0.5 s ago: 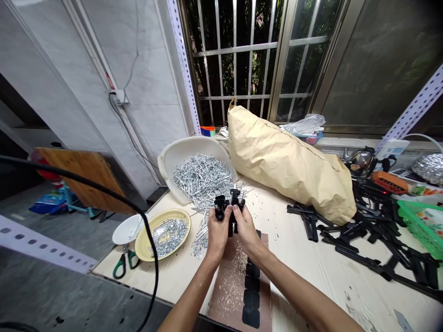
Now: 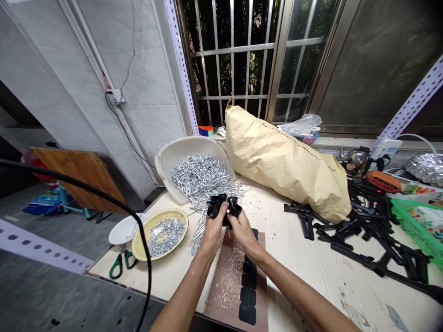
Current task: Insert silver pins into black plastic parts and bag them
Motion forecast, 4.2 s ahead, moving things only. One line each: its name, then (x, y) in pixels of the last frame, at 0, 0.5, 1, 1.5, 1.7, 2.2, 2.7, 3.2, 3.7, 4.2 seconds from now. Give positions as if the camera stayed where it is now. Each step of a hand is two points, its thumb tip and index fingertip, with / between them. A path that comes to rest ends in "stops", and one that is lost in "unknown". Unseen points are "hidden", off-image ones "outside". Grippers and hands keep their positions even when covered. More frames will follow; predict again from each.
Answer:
bunch of black plastic parts: (224, 207) (227, 205) (237, 204) (231, 195) (244, 199) (264, 203) (262, 206) stops
long black plastic part with pin: hidden hidden hidden hidden hidden hidden (296, 223) (254, 212) (223, 227) hidden
left hand: (230, 206)/(227, 201) (240, 213)/(236, 205) (250, 218)/(244, 204) (249, 201)/(242, 192) (255, 207)/(252, 200) (270, 213)/(266, 206) (263, 221)/(262, 200) (267, 211)/(266, 219) (234, 214)/(230, 231) unknown
right hand: (232, 213)/(230, 205) (231, 219)/(233, 192) (240, 236)/(245, 192) (255, 223)/(269, 188) (269, 206)/(273, 188) (267, 209)/(267, 205) (293, 220)/(309, 204) (295, 223)/(315, 198) (281, 255)/(276, 248) (263, 264)/(257, 263)

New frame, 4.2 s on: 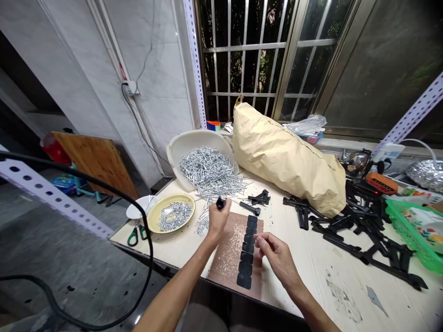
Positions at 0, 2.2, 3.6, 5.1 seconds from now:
long black plastic part with pin: hidden (253, 284) hidden (270, 247)
right hand: (259, 237)/(254, 238) (239, 232)/(237, 239) (232, 238)/(224, 230) (246, 236)/(245, 239)

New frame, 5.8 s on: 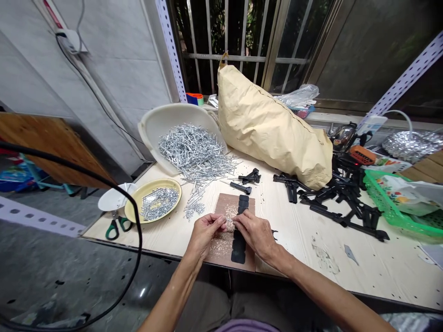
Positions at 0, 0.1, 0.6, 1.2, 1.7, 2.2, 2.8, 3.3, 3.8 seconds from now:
long black plastic part with pin: (263, 231) (266, 231) (277, 209) (276, 208) (275, 203) (256, 182) (260, 181) (267, 188) (277, 198)
long black plastic part with pin: (241, 188) (241, 188) (241, 188) (241, 188) (241, 188) (236, 176) (238, 174) (242, 174) (242, 174)
left hand: (227, 219)/(224, 219) (230, 217)/(228, 218) (224, 211)/(228, 213) (224, 208)/(225, 204) (222, 181)/(222, 184) (219, 178)/(221, 181) (227, 175)/(228, 179) (233, 176)/(233, 178) (241, 187)/(241, 188)
right hand: (237, 222)/(235, 223) (240, 222)/(237, 222) (257, 201)/(256, 204) (258, 200)/(254, 200) (258, 197)/(253, 196) (242, 180)/(240, 181) (247, 173)/(245, 174) (254, 181)/(248, 180) (253, 191)/(249, 190)

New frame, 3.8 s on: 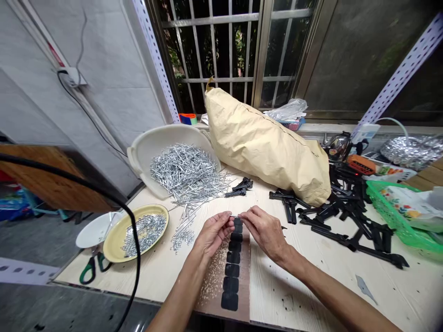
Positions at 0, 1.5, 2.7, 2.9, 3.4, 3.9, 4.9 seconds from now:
long black plastic part with pin: (270, 226) (272, 247) (271, 250) (272, 251) (276, 247) (276, 251) (272, 231)
left hand: (231, 214)/(231, 215) (232, 232)/(232, 239) (232, 236)/(233, 240) (234, 236)/(235, 239) (236, 238)/(235, 243) (236, 239)/(235, 247) (218, 236)/(222, 238)
right hand: (243, 219)/(239, 217) (244, 239)/(241, 239) (242, 241)/(240, 241) (243, 240)/(243, 243) (247, 241)/(247, 245) (246, 244)/(247, 244) (248, 225)/(250, 228)

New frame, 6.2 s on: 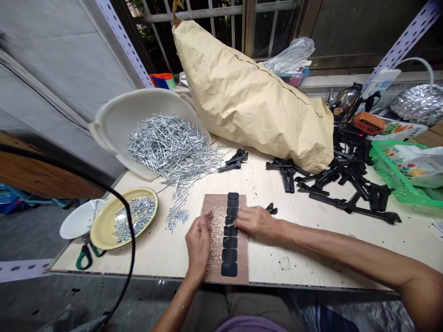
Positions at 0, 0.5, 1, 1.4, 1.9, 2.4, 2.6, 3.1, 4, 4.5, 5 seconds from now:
long black plastic part with pin: (260, 215) (287, 216) stops
long black plastic part with pin: (229, 167) (229, 167) (228, 165) (237, 175) (239, 194) (242, 220) (245, 222) (248, 223) (252, 224) stops
left hand: (204, 217)/(212, 226) (205, 217)/(213, 217) (175, 223)/(178, 217) (181, 217)/(187, 216) (183, 212)/(185, 213) (195, 214)/(195, 214) (196, 214)/(196, 214) (203, 215)/(202, 216) (208, 221)/(209, 216) (208, 221)/(209, 219) (211, 220)/(211, 221)
right hand: (239, 219)/(238, 222) (261, 215)/(261, 215) (215, 175)/(216, 175) (223, 175)/(220, 174) (222, 203)/(211, 198) (212, 216)/(203, 212) (213, 219)/(205, 215) (218, 219)/(211, 216) (220, 222)/(222, 222) (219, 223)/(220, 222) (221, 222)/(224, 222)

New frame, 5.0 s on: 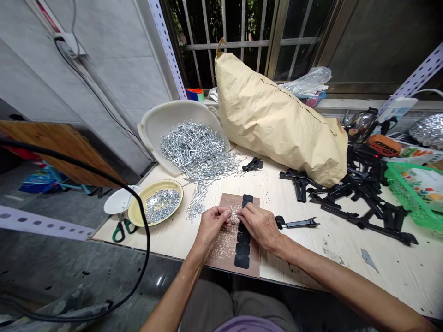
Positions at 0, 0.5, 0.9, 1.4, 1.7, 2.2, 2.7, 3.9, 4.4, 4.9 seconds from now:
long black plastic part with pin: (269, 220) (270, 223) (271, 222) (274, 218) (272, 223) (273, 221) (275, 217) (281, 212) (279, 204) (276, 207)
left hand: (232, 211)/(231, 214) (234, 212)/(232, 214) (235, 211)/(233, 214) (237, 212)/(234, 215) (237, 212)/(235, 215) (237, 211)/(237, 214) (237, 209)/(237, 218) (232, 207)/(235, 208) (225, 209)/(225, 202) (224, 208)/(224, 202)
right hand: (240, 215)/(241, 216) (241, 218)/(241, 217) (243, 216)/(242, 216) (245, 215)/(247, 219) (244, 216)/(245, 218) (246, 216)/(245, 217) (245, 214)/(247, 217) (255, 206)/(254, 206) (258, 216)/(257, 222) (255, 211)/(254, 216)

